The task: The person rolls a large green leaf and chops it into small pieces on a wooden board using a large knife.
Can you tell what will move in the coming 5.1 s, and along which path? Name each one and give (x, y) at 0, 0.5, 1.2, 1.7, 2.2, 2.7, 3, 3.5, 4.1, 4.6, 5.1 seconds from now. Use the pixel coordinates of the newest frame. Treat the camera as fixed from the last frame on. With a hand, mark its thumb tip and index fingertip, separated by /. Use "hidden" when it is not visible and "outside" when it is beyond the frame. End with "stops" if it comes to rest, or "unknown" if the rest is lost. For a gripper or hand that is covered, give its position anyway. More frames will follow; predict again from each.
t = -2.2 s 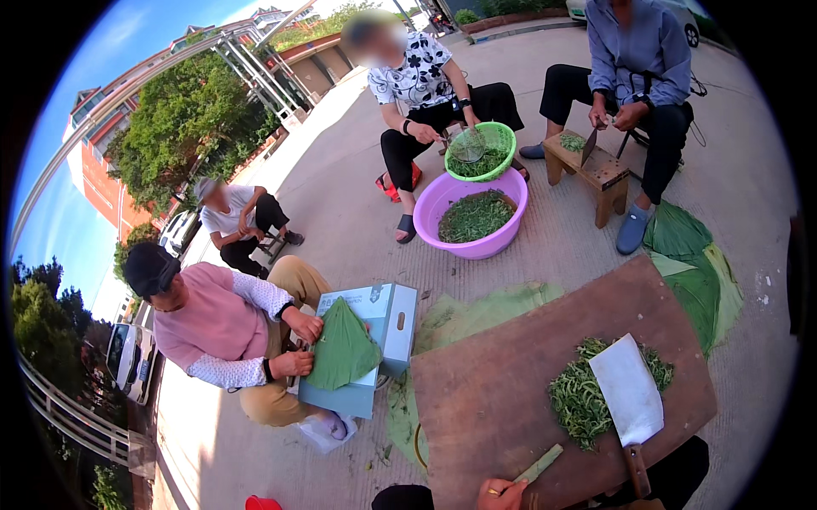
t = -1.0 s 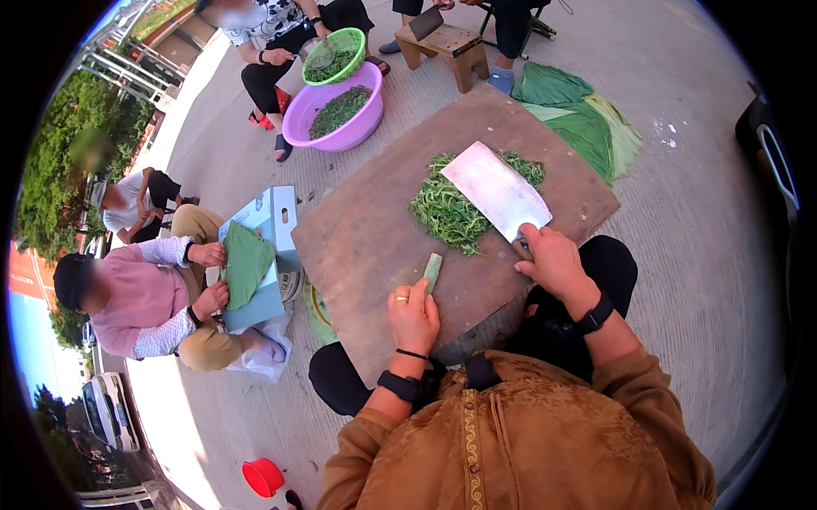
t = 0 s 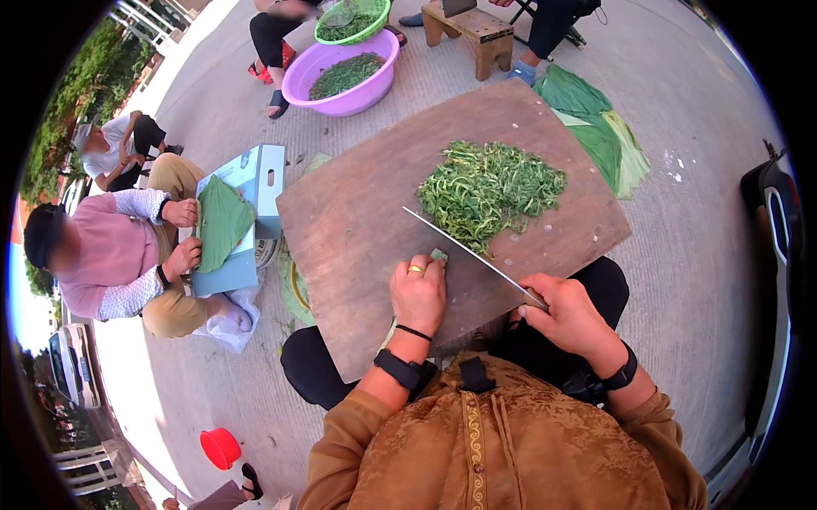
cleaver with wooden handle: (475, 255) (471, 260) (472, 256) (477, 254) (477, 253) (477, 256) (457, 284) (422, 252) (436, 252) stops
rolled green leaf: (437, 259) (395, 334) (401, 330) (400, 333) (399, 336) (400, 334) (400, 332) (398, 321) hidden hidden hidden
left hand: (457, 282)/(459, 276) (460, 273)/(459, 263) (463, 272)/(464, 256) (463, 271)/(464, 258) (463, 272)/(465, 260) (466, 272)/(467, 261) (463, 278)/(465, 264) (475, 278)/(468, 267) (470, 284)/(462, 270) (458, 280)/(449, 269) (459, 284)/(452, 266)
right hand: (543, 329)/(538, 308) (554, 322)/(549, 300) (548, 301)/(559, 292) (549, 300)/(557, 289) (549, 301)/(558, 290) (546, 305)/(556, 292) (532, 335)/(539, 316) (484, 310)/(488, 290) unknown

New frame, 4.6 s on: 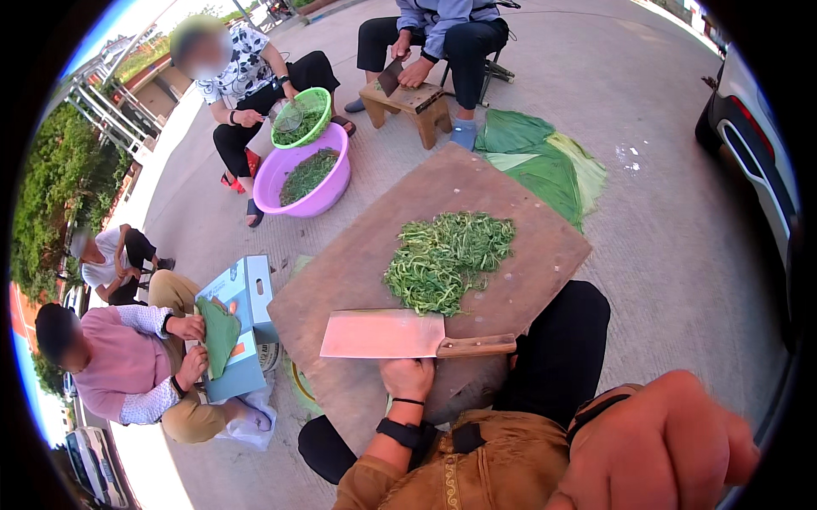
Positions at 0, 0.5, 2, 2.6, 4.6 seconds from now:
left hand: (445, 351)/(435, 342) (448, 354)/(437, 340) (451, 351)/(440, 336) (448, 348)/(439, 339) (453, 336)/(448, 327)

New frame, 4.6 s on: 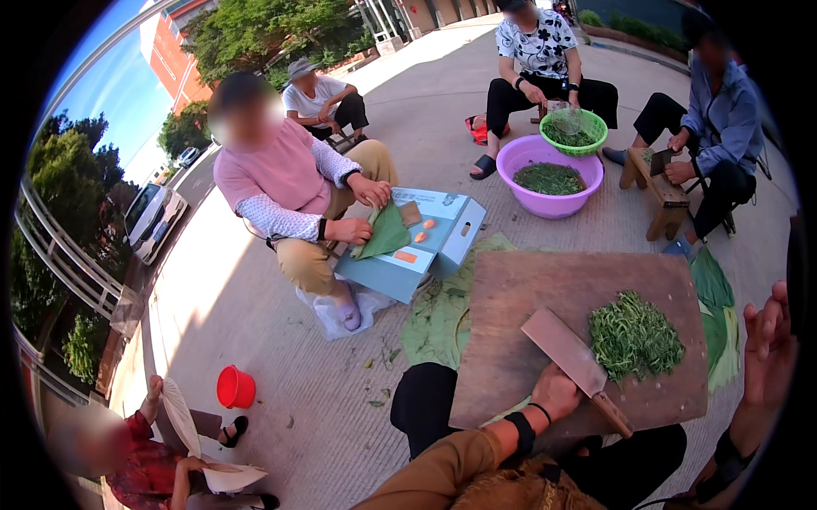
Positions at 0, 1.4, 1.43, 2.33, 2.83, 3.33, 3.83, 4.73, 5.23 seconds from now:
cleaver with wooden handle: (573, 361) (573, 361) (573, 361) (566, 359) (631, 349) (597, 379) (611, 368) (615, 379) (607, 374)
rolled green leaf: (514, 409) hidden hidden (511, 406) (595, 369) (508, 408) (588, 367) (513, 406) (508, 401)
left hand: (599, 391)/(601, 381) (583, 400)/(583, 389) (584, 398)/(585, 386) (594, 390)/(591, 380) (598, 391)/(603, 385) (590, 387)/(592, 381) (591, 391)/(594, 387) (593, 383)/(595, 379) (590, 382)/(592, 376)

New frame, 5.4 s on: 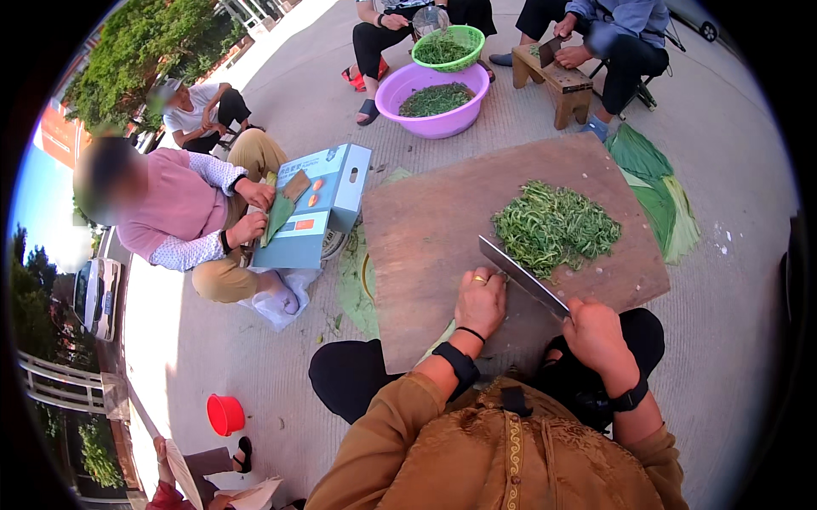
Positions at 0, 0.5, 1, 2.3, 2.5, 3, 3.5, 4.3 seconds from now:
cleaver with wooden handle: (530, 282) (531, 283) (524, 278) (524, 302) (521, 300) (510, 290) (511, 282) (504, 292)
rolled green leaf: (444, 335) (498, 278) (501, 277) (452, 333) (451, 335) (449, 335) (495, 288) (444, 339)
left hand: (517, 293)/(517, 287) (511, 301)/(512, 295) (511, 298)/(510, 293) (511, 303)/(513, 291) (510, 306)/(512, 296) (509, 302)/(511, 294) (502, 310)/(504, 308) (503, 311)/(506, 302)
right hand: (581, 334)/(588, 329) (568, 347)/(578, 332) (574, 344)/(576, 327) (584, 373)/(582, 352) (577, 372)/(578, 356) (567, 361)/(569, 347) (566, 355)/(570, 342) (563, 367)/(566, 353)

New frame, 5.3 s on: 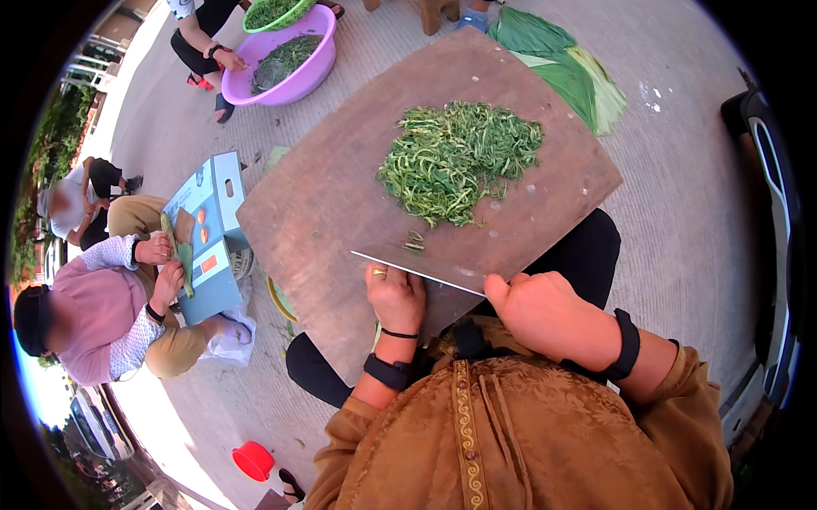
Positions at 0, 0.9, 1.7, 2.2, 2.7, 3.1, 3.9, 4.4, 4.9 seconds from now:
cleaver with wooden handle: (429, 272) (435, 279) (419, 271) (414, 262) (439, 283) (405, 270) (415, 275) (423, 261) (436, 278)
rolled green leaf: (378, 333) (376, 341) (376, 345) (376, 343) (376, 346) (374, 351) (372, 343) stops
left hand: (426, 278)/(424, 267) (424, 284)/(422, 276) (423, 284)/(421, 277) (426, 287)/(424, 285) (426, 288)/(424, 281) (427, 293)/(427, 284) (426, 289)/(426, 278) stops
right hand: (529, 328)/(527, 312) (534, 332)/(534, 319) (517, 319)/(518, 308) (510, 315)/(512, 303) (536, 335)/(537, 321) (504, 319)/(504, 307) (517, 333)/(516, 318) (522, 309)/(525, 304) (539, 336)/(537, 320)

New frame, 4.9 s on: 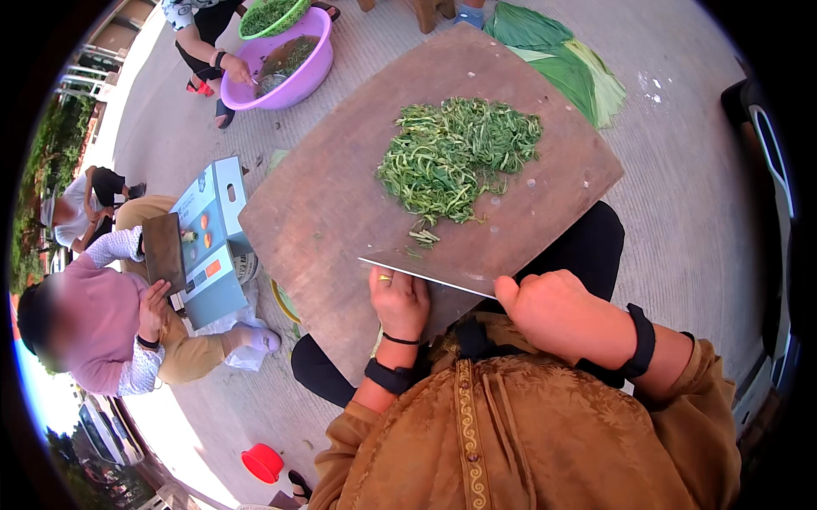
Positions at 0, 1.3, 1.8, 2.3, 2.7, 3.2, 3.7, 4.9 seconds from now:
cleaver with wooden handle: (438, 277) (410, 269) (432, 269) (414, 269) (417, 258) (449, 282) (410, 258) (418, 261)
right hand: (543, 332)/(541, 315) (510, 319)/(509, 308) (535, 316)/(537, 305) (518, 319)/(515, 305) (515, 307)/(517, 298) (547, 332)/(549, 320) (509, 311)/(512, 300) (518, 312)/(521, 301)

